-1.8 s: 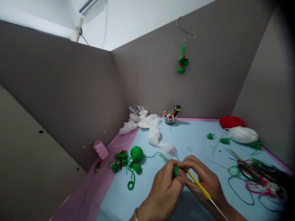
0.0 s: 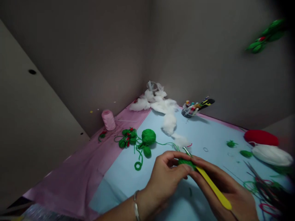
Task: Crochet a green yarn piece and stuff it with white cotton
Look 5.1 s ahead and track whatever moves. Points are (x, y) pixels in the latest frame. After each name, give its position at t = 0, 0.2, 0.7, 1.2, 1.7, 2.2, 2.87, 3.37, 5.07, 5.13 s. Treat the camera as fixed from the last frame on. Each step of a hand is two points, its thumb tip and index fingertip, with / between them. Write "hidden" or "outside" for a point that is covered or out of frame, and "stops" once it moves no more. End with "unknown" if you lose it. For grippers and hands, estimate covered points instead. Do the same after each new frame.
yellow-handled crochet hook: (208, 180) (208, 184) (206, 186) (214, 192) (209, 193) (201, 183) (199, 187) (197, 181) hidden hidden
green crochet piece with white stuffing: (185, 165) (186, 168) (181, 171) (186, 180) (183, 187) (177, 180) (176, 178) (173, 176) (211, 171) (216, 168)
left hand: (193, 169)/(192, 160) (193, 177)/(195, 162) (186, 184)/(189, 166) (194, 189)/(190, 171) (194, 201)/(190, 189) (182, 185)/(177, 175) (186, 188)/(184, 177) (176, 177)/(177, 171) (214, 162)/(200, 166) (213, 158)/(204, 164)
right hand: (192, 172)/(191, 161) (189, 171)/(192, 163) (184, 170)/(191, 169) (189, 179)/(194, 179) (180, 192)/(192, 186) (183, 175)/(185, 178) (173, 177)/(185, 182) (176, 174)/(180, 176) unknown

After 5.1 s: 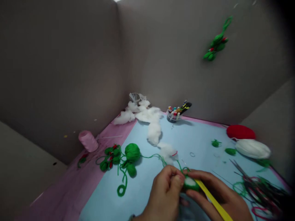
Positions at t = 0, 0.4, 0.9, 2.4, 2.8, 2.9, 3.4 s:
yellow-handled crochet hook: hidden (231, 194) (223, 193) hidden (203, 197) (210, 197) (210, 184)
green crochet piece with white stuffing: (190, 184) (213, 187) (205, 181) hidden (185, 181) (188, 182) (185, 180)
left hand: (185, 173)/(181, 180) (202, 180)/(193, 164) (190, 161)/(185, 179) (192, 181)/(186, 172) (196, 181)/(179, 154) (194, 183)/(179, 154) (192, 181)/(172, 150)

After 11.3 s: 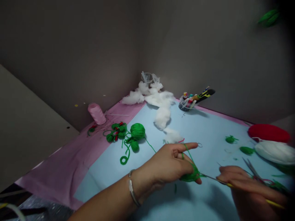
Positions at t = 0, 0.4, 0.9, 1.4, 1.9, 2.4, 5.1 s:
yellow-handled crochet hook: (241, 189) (238, 184) (230, 179) (224, 179) (227, 189) (230, 176) hidden
green crochet piece with white stuffing: (190, 174) (192, 175) (195, 169) (192, 167) (190, 163) (195, 166) (197, 175)
left hand: (198, 173)/(199, 147) (202, 177)/(202, 149) (207, 171)/(208, 153) (200, 169)/(190, 141) (206, 172)/(189, 136) (222, 172)/(193, 140) (211, 183)/(190, 145)
right hand: (245, 195)/(238, 186) (237, 183)/(223, 176) (230, 178)/(219, 171) (225, 178)/(214, 171) (230, 198)/(220, 181) (237, 173)/(220, 170) unknown

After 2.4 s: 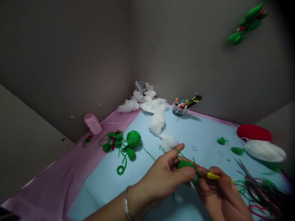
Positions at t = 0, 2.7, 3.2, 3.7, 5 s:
yellow-handled crochet hook: (218, 178) hidden (213, 190) (224, 187) hidden
green crochet piece with white stuffing: (188, 170) (190, 180) (186, 178) (186, 177) (183, 173)
left hand: (208, 174)/(185, 145) (201, 186)/(184, 150) (195, 185)/(170, 145) (195, 182)/(173, 144) (188, 178)/(177, 146)

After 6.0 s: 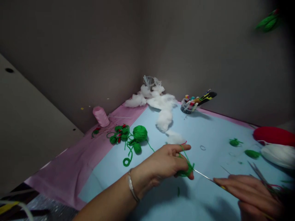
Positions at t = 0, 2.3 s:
green crochet piece with white stuffing: (185, 169) (192, 172)
left hand: (192, 172)/(194, 151) (198, 174)/(181, 135)

